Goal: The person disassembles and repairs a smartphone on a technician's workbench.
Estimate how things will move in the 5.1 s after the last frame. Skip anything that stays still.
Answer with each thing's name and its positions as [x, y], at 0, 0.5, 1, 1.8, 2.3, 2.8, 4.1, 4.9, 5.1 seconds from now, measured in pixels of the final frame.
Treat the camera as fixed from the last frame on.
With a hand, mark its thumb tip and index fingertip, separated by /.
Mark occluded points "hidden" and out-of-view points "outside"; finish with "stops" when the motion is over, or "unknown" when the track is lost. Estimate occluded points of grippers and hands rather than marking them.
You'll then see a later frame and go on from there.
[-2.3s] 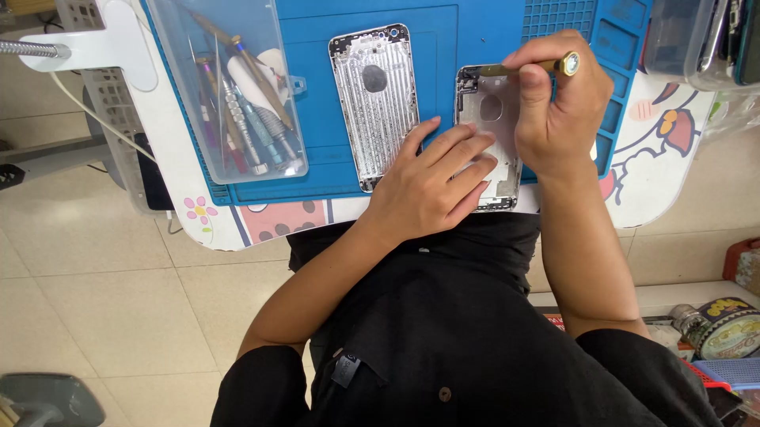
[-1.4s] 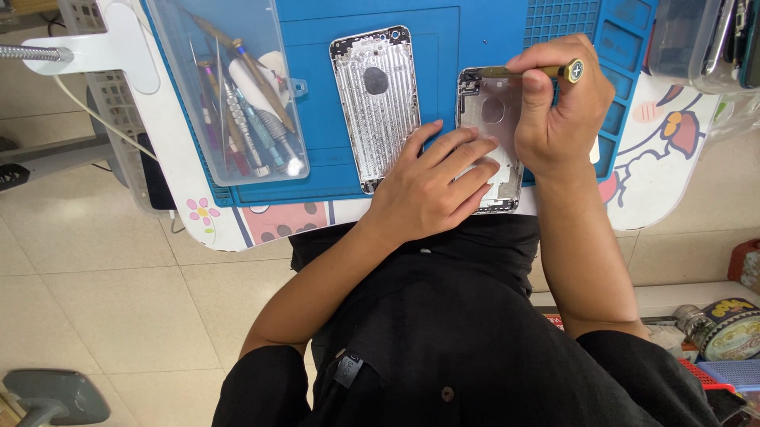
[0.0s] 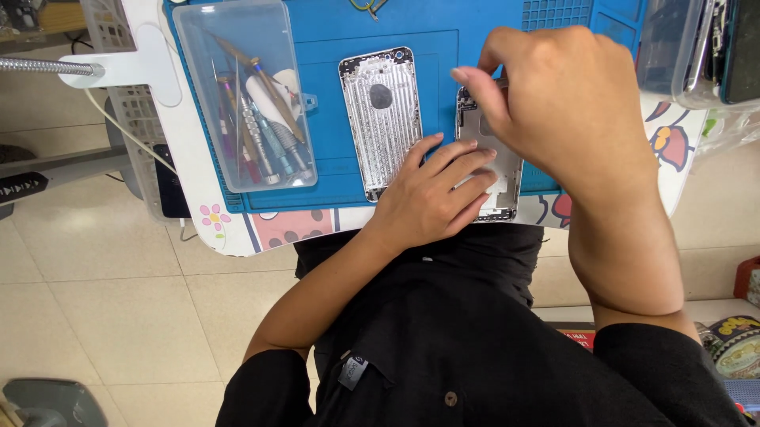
gold precision screwdriver: hidden hidden [493, 85] [541, 91] [537, 152] [532, 145] [536, 132] stops
tiny screw: hidden hidden hidden hidden [462, 168] [465, 178] [491, 54] [494, 42] [492, 59]
left hand: [484, 196]/[487, 180] [483, 197]/[487, 178] [483, 197]/[487, 180] [482, 199]/[484, 186] [469, 175]/[457, 160] [463, 183]/[456, 177] [485, 56]/[482, 49] [479, 52]/[487, 42] [445, 65]/[486, 50]
right hand: [463, 71]/[496, 73] [472, 83]/[502, 61] [490, 92]/[479, 69] [525, 104]/[534, 61] [520, 163]/[530, 118] [513, 155]/[531, 112] [516, 139]/[542, 104] stops

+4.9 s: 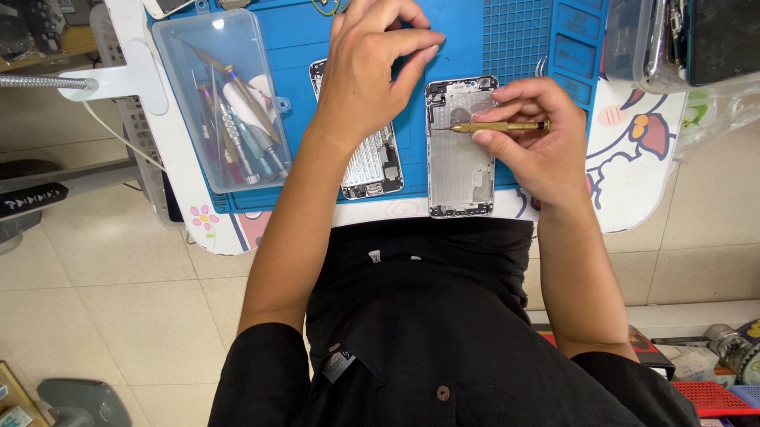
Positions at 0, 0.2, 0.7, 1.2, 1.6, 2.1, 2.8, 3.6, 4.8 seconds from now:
gold precision screwdriver: [496, 126] [495, 126] [500, 126] [515, 103] [507, 99] [504, 102] [495, 103] [546, 134] [447, 204]
smooth silver phone back housing: [461, 148] [461, 148] [461, 148] [461, 148] [461, 148] [461, 148] [464, 148] [449, 173] [434, 201]
tiny screw: [444, 42] [446, 57] stops
left hand: [432, 52]/[437, 41] [402, 65]/[438, 50] [396, 64]/[434, 35] [429, 146]/[423, 90] [439, 156]/[439, 114] [439, 156]/[440, 113] [443, 168]/[424, 105] [417, 176]/[416, 133] [404, 196]/[410, 155]
right hand: [478, 132]/[501, 96] [476, 133]/[499, 97] [484, 130]/[505, 100] [530, 101]/[523, 92] [512, 103]/[508, 87] [509, 106]/[506, 96] [501, 107]/[497, 91] [505, 130]/[527, 146] [437, 158]/[446, 164]

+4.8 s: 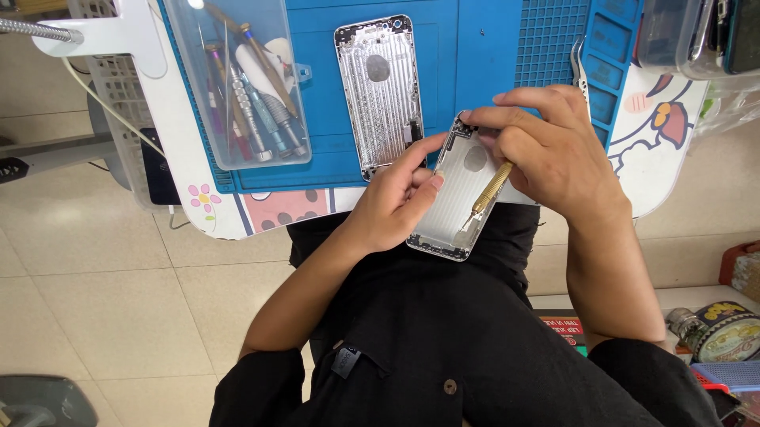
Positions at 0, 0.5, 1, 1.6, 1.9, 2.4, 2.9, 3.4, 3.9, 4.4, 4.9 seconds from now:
gold precision screwdriver: [492, 190] [487, 157] [587, 87] [555, 18] [546, 95] [497, 157] [496, 157] [473, 148] [479, 153] [486, 158] [486, 160]
smooth silver phone back housing: [462, 186] [462, 188] [468, 183] [462, 190] [462, 187] [457, 192] [447, 202] [449, 196] [448, 201] stops
small black camera bracket: hidden hidden [517, 108] [495, 47] stops
left hand: [438, 181]/[444, 136] [442, 182]/[447, 134] [440, 179]/[445, 132] [430, 178]/[442, 133] [434, 174]/[442, 141] [435, 160]/[455, 107] [413, 135]/[461, 122] [417, 135]/[469, 125] [420, 138]/[471, 132] stops
right hand: [482, 140]/[495, 146] [488, 144]/[496, 133] [522, 116]/[569, 116] [539, 54]/[574, 73] [565, 100]/[565, 90] [497, 163]/[506, 145] [496, 161]/[505, 151] [471, 159]/[487, 145] [476, 162]/[486, 147] stops

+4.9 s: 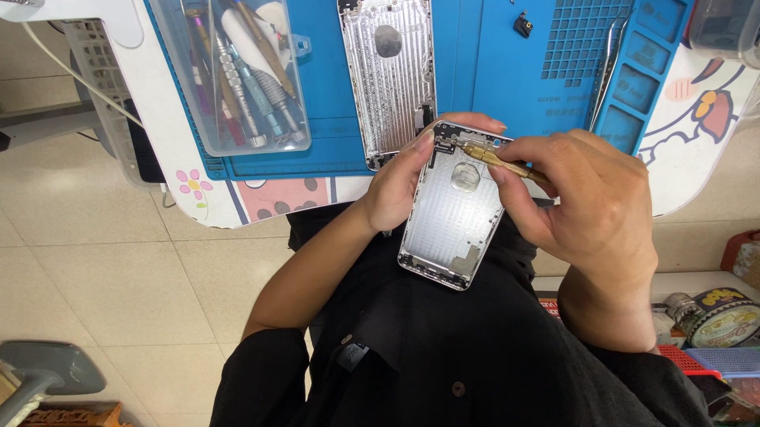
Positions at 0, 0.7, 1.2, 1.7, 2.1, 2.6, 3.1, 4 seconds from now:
gold precision screwdriver: [505, 164] [485, 152] [467, 160] [454, 157] [465, 160] [469, 164] [461, 163] [475, 164]
smooth silver phone back housing: [457, 205] [459, 202] [445, 214] [437, 212] [439, 210] stops
left hand: [429, 132]/[488, 129] [428, 123]/[489, 123] [410, 120]/[481, 143] [410, 117]/[487, 143] [408, 119]/[477, 133] [408, 115]/[480, 120] [412, 118]/[464, 129] [411, 115]/[486, 124]
right hand: [494, 168]/[510, 151] [479, 177]/[501, 149] [468, 185]/[477, 161] [464, 184]/[464, 157] [455, 185]/[446, 124] [450, 172]/[451, 114] [443, 174]/[441, 129] [467, 170]/[459, 139]

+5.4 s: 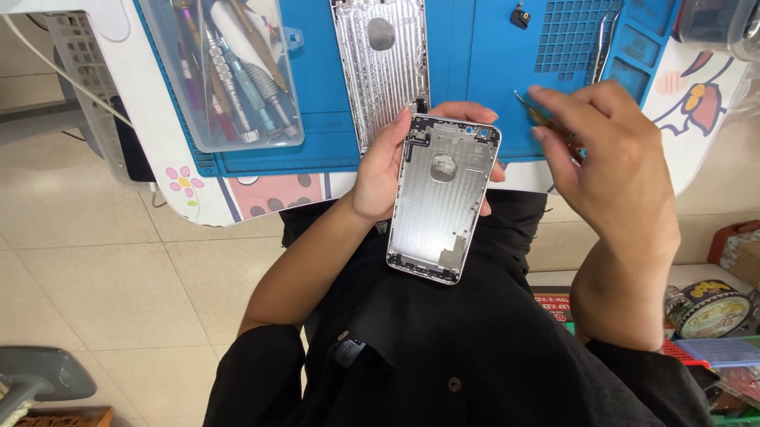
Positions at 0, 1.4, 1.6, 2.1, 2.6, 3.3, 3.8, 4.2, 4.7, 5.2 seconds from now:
thin black L-shaped flex cable: hidden [414, 148] [411, 150] [412, 152] [419, 159] [430, 174] [437, 186] [439, 183] [442, 180] [448, 177]
left hand: [405, 103]/[485, 122] [398, 110]/[457, 116] [399, 111]/[456, 135] [397, 109]/[457, 125] [396, 108]/[465, 115] [400, 108]/[472, 126] [399, 107]/[468, 125] [400, 104]/[477, 135] stops
right hand: [537, 131]/[536, 94] [428, 162]/[423, 137] [426, 164]/[417, 143] [440, 158]/[425, 144] [441, 161]/[429, 147] [447, 169]/[438, 149] [447, 177]/[446, 160] [457, 177]/[449, 157] [463, 175]/[458, 162] [467, 173]/[469, 160]

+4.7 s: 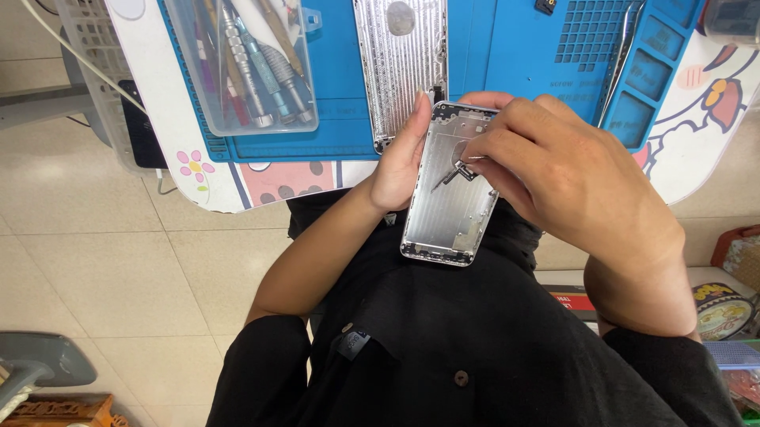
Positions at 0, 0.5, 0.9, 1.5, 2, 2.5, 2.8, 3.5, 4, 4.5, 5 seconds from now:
gold precision screwdriver: hidden hidden hidden hidden hidden hidden hidden hidden hidden [579, 176] [692, 117]
smooth silver phone back housing: [449, 185] [451, 184] [461, 186] [462, 187] [462, 186] [465, 186] [464, 185] [463, 184] [464, 189] [498, 140] [634, 57]
thin black L-shaped flex cable: [460, 171] [466, 168] [581, 118] [569, 110] [563, 97] [552, 72] stops
left hand: [418, 96]/[494, 130] [416, 95]/[493, 129] [413, 91]/[512, 109] [418, 89]/[515, 113] [415, 90]/[515, 111] [418, 88]/[517, 110] [416, 87]/[515, 112] [415, 87]/[514, 109] [414, 94]/[514, 113] [425, 120]/[487, 88] [464, 146]/[529, 121]
right hand: [480, 167]/[477, 153] [485, 164]/[488, 151] [617, 115]/[630, 107] [592, 105]/[605, 107] [585, 97]/[593, 96] [576, 66]/[583, 64] [575, 67]/[586, 61] [596, 67]/[592, 55] [534, 162]/[540, 164] [538, 173]/[542, 181] [665, 89]/[662, 106]

